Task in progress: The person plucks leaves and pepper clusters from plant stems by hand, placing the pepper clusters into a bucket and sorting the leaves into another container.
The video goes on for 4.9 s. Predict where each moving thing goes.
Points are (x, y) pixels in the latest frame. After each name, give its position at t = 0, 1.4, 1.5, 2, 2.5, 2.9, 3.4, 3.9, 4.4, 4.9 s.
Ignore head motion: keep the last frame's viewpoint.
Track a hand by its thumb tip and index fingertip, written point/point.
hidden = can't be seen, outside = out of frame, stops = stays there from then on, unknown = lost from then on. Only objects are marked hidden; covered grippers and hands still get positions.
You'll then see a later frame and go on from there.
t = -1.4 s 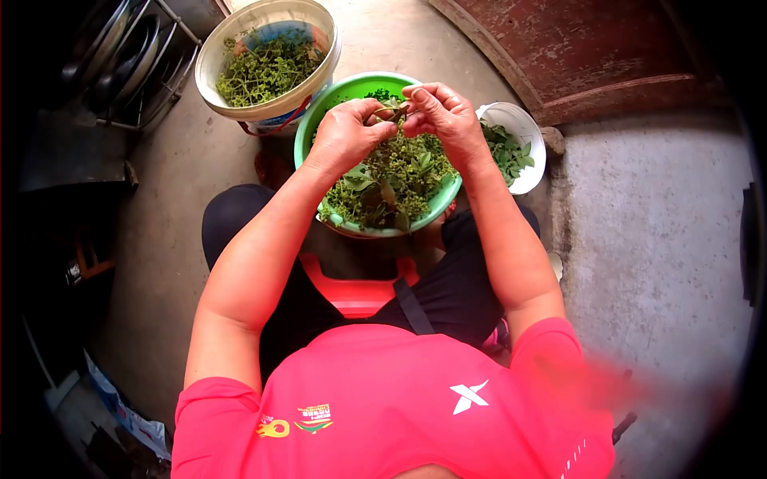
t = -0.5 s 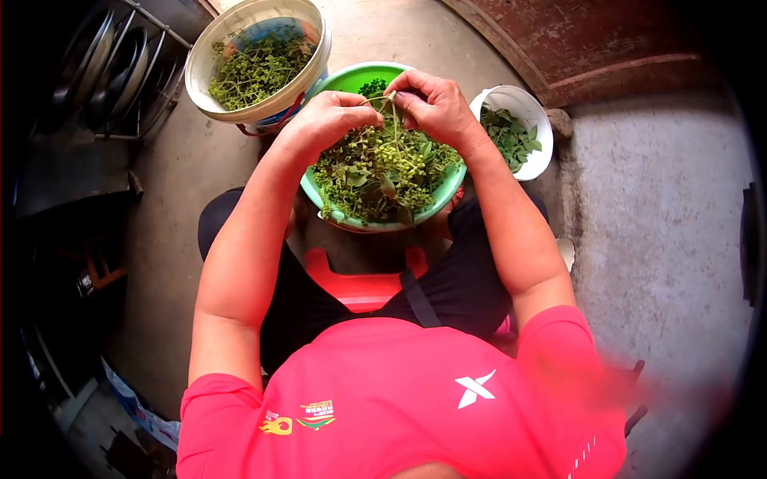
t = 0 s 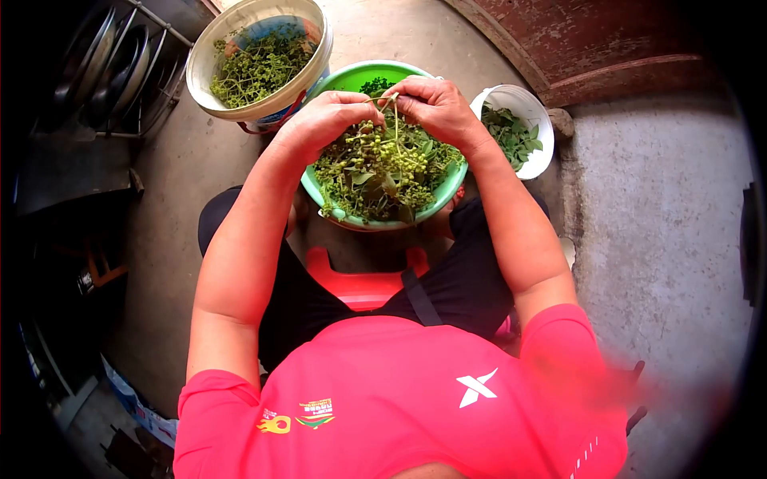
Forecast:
green pepper cluster: (393, 146) (319, 59) (279, 50) hidden hidden hidden hidden hidden hidden hidden
small tuft of green leaves: hidden (434, 59) (459, 58) hidden hidden hidden hidden hidden hidden hidden
small pepper sprig: hidden hidden hidden hidden hidden hidden (352, 72) (361, 58) (350, 60) hidden
single green leaf: hidden hidden hidden hidden hidden hidden hidden (380, 82) (415, 67) (467, 51)
left hand: (376, 117)/(380, 122) (285, 59)/(299, 56) (248, 49)/(268, 43) (245, 44)/(263, 47) (320, 105)/(323, 98) (339, 115)/(333, 103) (341, 88)/(342, 84) (334, 75)/(342, 67) (330, 70)/(335, 62) (359, 84)/(359, 85)
right hand: (395, 102)/(384, 102) (454, 61)/(452, 60) (478, 62)/(477, 59) (522, 118)/(526, 119) (393, 93)/(386, 72) (390, 107)/(388, 104) (440, 98)/(436, 96) (417, 96)/(420, 82) (435, 60)/(431, 69) (488, 50)/(485, 55)

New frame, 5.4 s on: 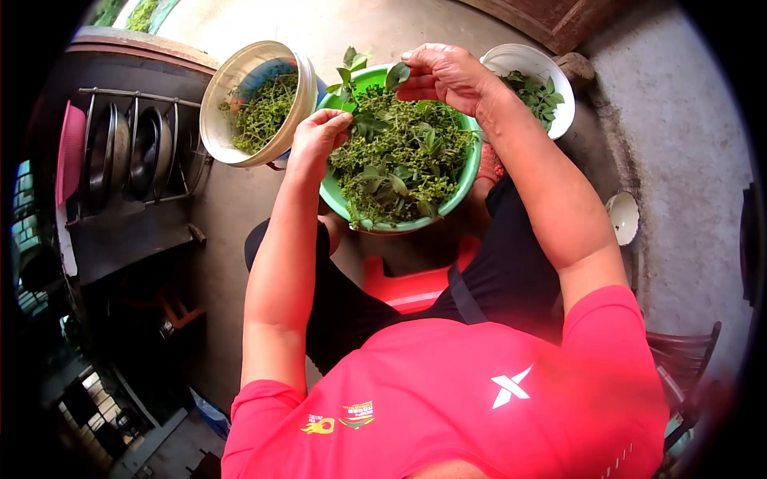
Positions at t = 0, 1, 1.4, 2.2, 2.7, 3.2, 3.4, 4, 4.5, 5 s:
long leafy stem: (352, 86) (325, 92) (318, 83) (326, 77) (330, 73) (432, 63) (421, 58) (421, 45) (414, 50) (370, 61)
small pepper cluster: hidden (352, 100) (357, 91) (250, 93) hidden hidden hidden hidden hidden hidden
left hand: (349, 114)/(347, 118) (348, 122)/(345, 126) (341, 116)/(339, 121) (366, 128)/(363, 137) (354, 110)/(348, 113) (276, 76)/(277, 76) (275, 90)/(277, 89) (288, 97)/(291, 98) (268, 82)/(265, 83) (351, 74)/(354, 75)
right hand: (406, 53)/(402, 58) (355, 110)/(357, 103) (356, 103)/(354, 109) (244, 102)/(257, 86) (376, 61)/(369, 79) (403, 54)/(391, 69) (394, 51)/(385, 66) (400, 40)/(389, 53) (395, 43)/(384, 57) (349, 74)/(344, 85)

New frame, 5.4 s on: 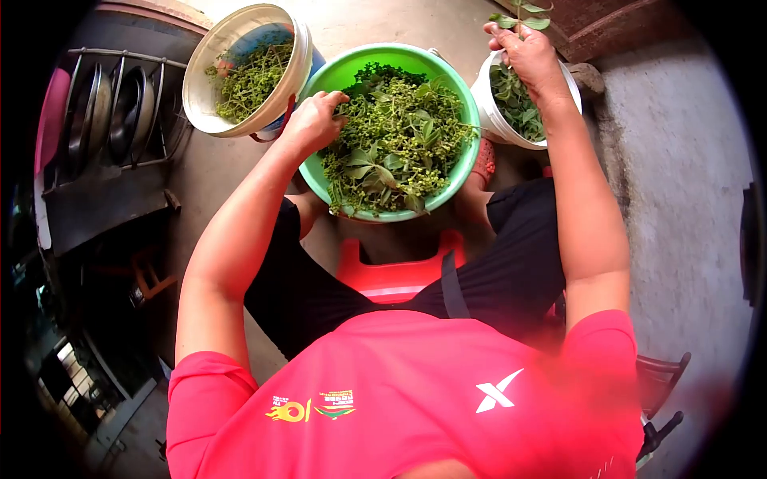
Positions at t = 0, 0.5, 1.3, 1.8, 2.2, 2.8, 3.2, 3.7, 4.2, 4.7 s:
broad-leaved sprig: (372, 169) (372, 169) (357, 112) (439, 83) (527, 126) (527, 126) (527, 126) hidden hidden hidden
pale green leaf: hidden hidden hidden hidden hidden hidden hidden (342, 155) (376, 61) (372, 48)
left hand: (343, 117)/(345, 101) (360, 144)/(361, 130) (341, 108)/(338, 108) (351, 121)/(349, 114) (358, 197)/(343, 164) (338, 140)/(340, 139) (327, 100)/(328, 97) (405, 175)/(412, 167) (386, 161)/(378, 146) (372, 147)/(359, 134)
right hand: (493, 28)/(485, 31) (523, 61)/(545, 53) (404, 97)/(400, 92) (446, 54)/(441, 54) (529, 83)/(546, 60) (407, 169)/(399, 164) (405, 125)/(403, 113) (355, 146)/(349, 138) (361, 91)/(367, 96) (348, 81)/(349, 90)

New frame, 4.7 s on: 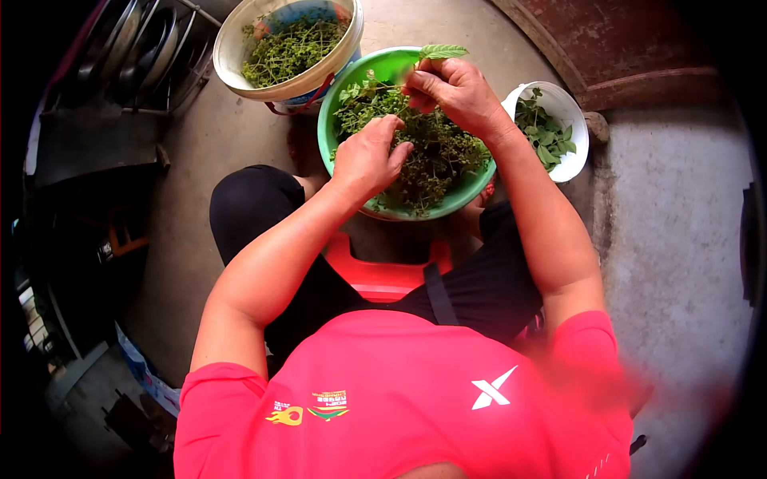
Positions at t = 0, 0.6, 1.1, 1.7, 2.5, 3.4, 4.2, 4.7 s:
pale green leaf: (443, 51) (438, 44) (467, 26) (561, 20) (616, 133) hidden (519, 138) (519, 138)
thin stem with small leaves: (374, 84) (393, 85) (392, 40) (498, 39) (592, 124) hidden hidden hidden
large green pepper cluster: hidden hidden hidden (415, 116) (394, 125) (378, 108) (365, 108) (373, 107)
left hand: (409, 143)/(399, 127) (394, 123)/(381, 119) (413, 114)/(402, 92) (401, 129)/(395, 100) (383, 137)/(381, 119) (362, 115)/(364, 93) (344, 98)/(367, 82) (361, 108)/(370, 86)
right hand: (412, 74)/(407, 83) (405, 65)/(405, 74) (433, 38)/(422, 45) (555, 23)/(538, 17) (602, 138)/(610, 135) (439, 100)/(439, 84) (423, 80)/(414, 69) (414, 98)/(418, 95)

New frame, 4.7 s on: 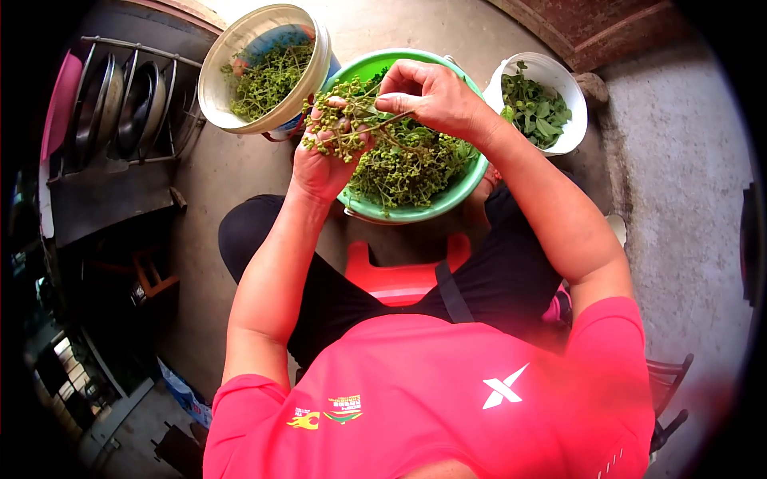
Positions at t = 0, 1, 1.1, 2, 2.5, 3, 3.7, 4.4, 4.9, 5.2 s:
large green pepper cluster: (345, 122) (321, 115) (311, 113) (268, 89) hidden hidden hidden hidden hidden hidden
curled dark green leaf: hidden hidden (387, 97) (455, 54) (440, 86) (430, 112) (415, 139) (400, 166) (412, 147) (420, 136)
branching green pepper cluster: hidden hidden hidden (382, 148) (374, 148) (353, 144) (351, 144) (351, 141) (374, 136) (357, 134)
left hand: (330, 127)/(336, 103) (302, 129)/(321, 99) (287, 127)/(310, 97) (373, 165)/(354, 133) (349, 146)/(344, 138) (315, 140)/(307, 131) (324, 137)/(320, 129) (330, 127)/(328, 128) (360, 130)/(356, 130) (333, 124)/(329, 125)
right hand: (378, 104)/(385, 99) (390, 105)/(375, 93) (398, 90)/(385, 87) (468, 48)/(450, 47) (446, 79)/(432, 77) (425, 101)/(410, 98) (372, 141)/(368, 129) (385, 151)/(376, 154) (383, 128)/(390, 131) (392, 126)/(398, 128)

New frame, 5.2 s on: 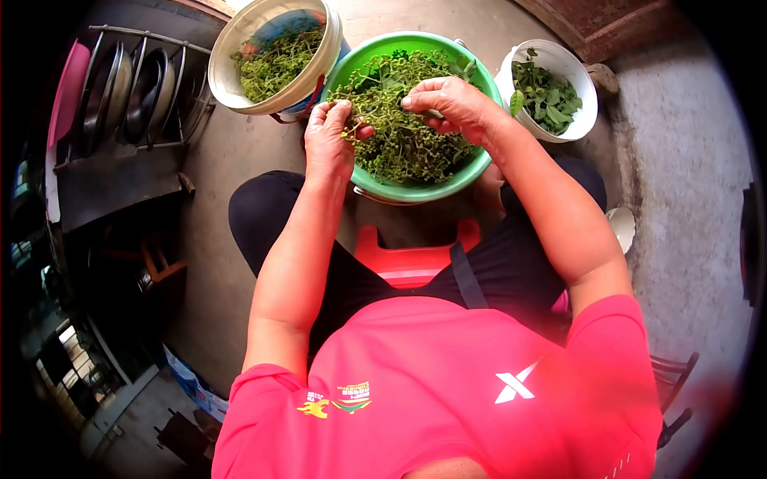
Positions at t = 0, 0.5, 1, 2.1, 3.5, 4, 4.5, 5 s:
curled dark green leaf: (431, 113) (442, 94) hidden (443, 124) hidden hidden hidden hidden
branching green pepper cluster: (369, 110) (363, 108) (333, 93) (278, 69) hidden hidden hidden hidden
thin pepper sprig: hidden hidden hidden (397, 101) (397, 122) (401, 120) (397, 117) (403, 125)
left hand: (344, 101)/(341, 102) (330, 102)/(325, 98) (301, 93)/(297, 89) (380, 117)/(389, 88) (381, 129)/(397, 112) (381, 125)/(394, 108) (381, 129)/(387, 115) (392, 130)/(397, 116)
right hand: (404, 103)/(409, 105) (435, 75)/(425, 73) (402, 123)/(405, 110) (417, 104)/(402, 98) (414, 134)/(409, 128) (409, 124)/(417, 128) (410, 100)/(421, 114) (405, 120)/(417, 127)

